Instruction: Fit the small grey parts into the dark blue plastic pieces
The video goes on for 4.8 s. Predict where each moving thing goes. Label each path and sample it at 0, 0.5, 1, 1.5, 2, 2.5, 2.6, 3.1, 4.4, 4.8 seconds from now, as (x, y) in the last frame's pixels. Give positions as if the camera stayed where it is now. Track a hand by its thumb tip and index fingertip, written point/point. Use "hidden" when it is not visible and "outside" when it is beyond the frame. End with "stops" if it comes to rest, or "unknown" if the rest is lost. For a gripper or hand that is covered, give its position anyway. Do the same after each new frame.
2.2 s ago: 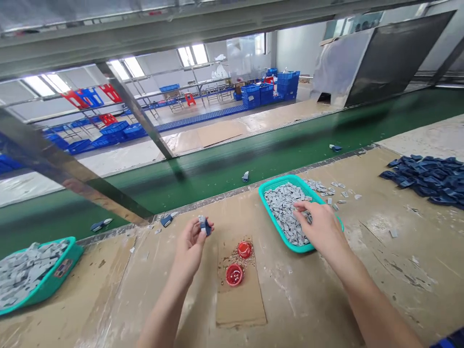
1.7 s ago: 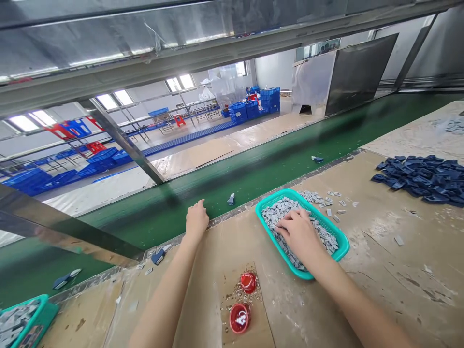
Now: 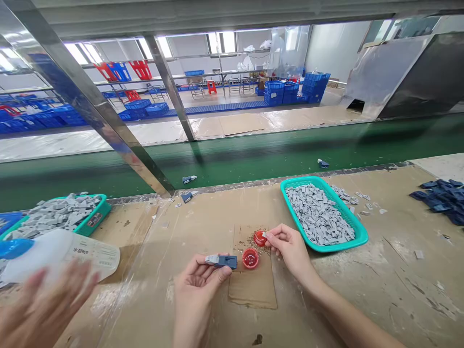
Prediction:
dark blue plastic piece with grey tip: (223, 261) (227, 265) (236, 266) (248, 265) (269, 256) (270, 243) (264, 231) (235, 178) (210, 177) (210, 177)
dark blue plastic piece with grey tip: (323, 163) (323, 163) (323, 163) (323, 163) (323, 163) (323, 163) (323, 163) (323, 163) (244, 239) (214, 267)
small flat grey part: (265, 235) (264, 234) (258, 261) hidden hidden hidden hidden hidden hidden hidden
left hand: (231, 264)/(212, 267) (240, 268)/(224, 270) (255, 268)/(241, 266) (259, 270)/(250, 265) (267, 264)/(260, 259) (268, 255)/(260, 238) (260, 241)/(254, 223) (233, 181)/(235, 173) (226, 243)/(226, 227) (223, 267)/(217, 255)
right hand: (265, 231)/(269, 239) (265, 232)/(270, 239) (259, 257)/(268, 264) (257, 262)/(265, 261) (268, 259)/(268, 261) (272, 246)/(269, 252) (286, 232)/(278, 233) (312, 214)/(308, 218) (268, 238)/(269, 239) (265, 233)/(270, 238)

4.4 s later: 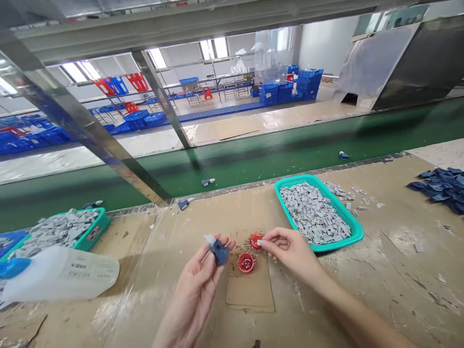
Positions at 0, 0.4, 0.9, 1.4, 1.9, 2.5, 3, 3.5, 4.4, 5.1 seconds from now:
dark blue plastic piece with grey tip: (218, 250) (188, 282) (195, 283) (222, 276) (237, 274) (224, 212) (246, 163) (165, 187) stops
dark blue plastic piece with grey tip: (344, 155) (344, 155) (344, 155) (344, 155) (344, 155) (344, 155) (344, 155) (284, 185) (176, 241) (226, 256)
small flat grey part: (260, 243) (257, 240) (257, 240) (250, 264) hidden hidden hidden hidden hidden hidden
left hand: (215, 252)/(217, 234) (212, 276)/(209, 264) (222, 275)/(215, 268) (246, 272)/(233, 268) (254, 274)/(245, 266) (221, 217)/(221, 206) (238, 174)/(236, 168) (279, 164)/(275, 162) (185, 246)/(174, 239) (226, 261)/(217, 257)
right hand: (259, 242)/(262, 243) (257, 237)/(263, 242) (257, 238)/(264, 243) (250, 262)/(258, 266) (252, 270)/(262, 266) (300, 219)/(301, 222) (302, 220)/(299, 224) (305, 211)/(300, 217) (259, 234)/(261, 241) (257, 236)/(264, 244)

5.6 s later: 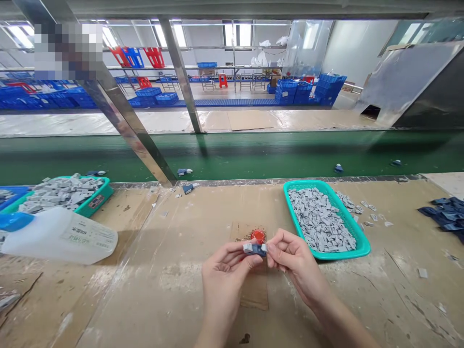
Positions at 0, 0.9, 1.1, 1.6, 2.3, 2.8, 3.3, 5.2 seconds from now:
dark blue plastic piece with grey tip: (254, 249) (249, 231) (229, 206) (226, 174) (200, 173) stops
dark blue plastic piece with grey tip: (339, 168) (339, 168) (339, 168) (339, 168) (308, 155) (228, 215) (199, 261) (238, 234)
small flat grey part: hidden hidden hidden hidden hidden (277, 230) (260, 235) hidden
left hand: (261, 255)/(253, 246) (262, 241)/(259, 219) (245, 209)/(246, 195) (241, 170)/(243, 162) (297, 161)/(293, 158) (236, 224)/(226, 211) (203, 267)/(195, 252) (251, 236)/(254, 224)
right hand: (268, 243)/(272, 254) (287, 232)/(282, 237) (321, 214)/(320, 210) (309, 206)/(307, 205) (314, 212)/(302, 209) (281, 230)/(277, 230) (260, 236)/(263, 239) (285, 243)/(279, 238)

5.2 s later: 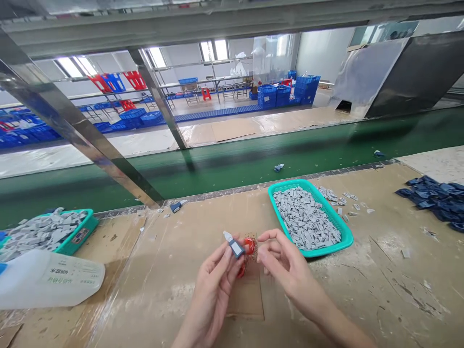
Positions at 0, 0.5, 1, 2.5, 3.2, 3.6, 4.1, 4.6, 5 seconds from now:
dark blue plastic piece with grey tip: (234, 246) (220, 185) (122, 197) stops
dark blue plastic piece with grey tip: (278, 167) (278, 167) (278, 167) (199, 269) (195, 281) (210, 275) (232, 272) (239, 277) (226, 248)
small flat grey part: hidden hidden hidden (253, 252) (248, 244) (247, 245) (235, 273) hidden hidden
left hand: (234, 250)/(238, 237) (220, 188)/(219, 184) (243, 168)/(240, 164) (195, 270)/(192, 262) (188, 286)/(182, 277) (203, 282)/(195, 271) (226, 279)/(213, 272) (233, 290)/(222, 282) (226, 260)/(218, 240)

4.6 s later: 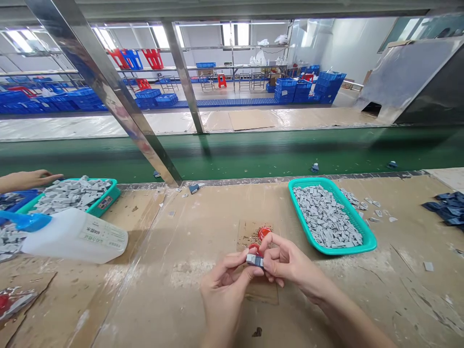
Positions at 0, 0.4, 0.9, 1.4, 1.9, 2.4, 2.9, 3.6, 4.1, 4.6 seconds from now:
dark blue plastic piece with grey tip: (255, 260) (240, 232) (228, 183) (215, 172) (215, 172) (215, 172) (215, 172) (215, 172) (215, 172) hidden
dark blue plastic piece with grey tip: (315, 167) (315, 167) (315, 167) (315, 167) (287, 158) (216, 231) (219, 254) (259, 248) (272, 242) (252, 188)
small flat grey part: hidden hidden hidden hidden (297, 217) (271, 233) (268, 232) (265, 251) hidden hidden
left hand: (259, 269)/(250, 259) (253, 241)/(243, 221) (238, 185)/(244, 177) (277, 161)/(272, 157) (277, 165)/(275, 159) (211, 244)/(204, 227) (223, 260)/(211, 257) (262, 257)/(250, 252) (273, 258)/(263, 245) (247, 195)/(245, 186)
right hand: (261, 262)/(265, 256) (295, 225)/(288, 228) (311, 215)/(311, 216) (314, 204)/(306, 203) (301, 217)/(295, 218) (272, 230)/(274, 237) (268, 229)/(271, 236) (268, 247)/(272, 255) (270, 249)/(270, 251) (318, 215)/(314, 216)

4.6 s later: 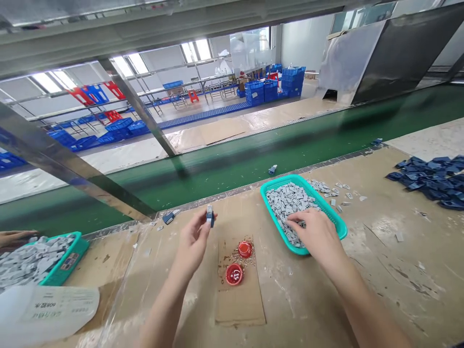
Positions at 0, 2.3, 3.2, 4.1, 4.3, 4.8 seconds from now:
dark blue plastic piece with grey tip: (210, 217) (108, 231) stops
dark blue plastic piece with grey tip: (273, 169) (128, 339) (176, 317) (220, 289) (222, 291) (232, 289)
small flat grey part: hidden hidden (243, 253) (235, 285) (234, 287) hidden
left hand: (213, 220)/(213, 209) (161, 317)/(158, 312) (199, 308)/(187, 302) (234, 293)/(219, 288) (235, 296)/(219, 293) (241, 293)/(231, 293)

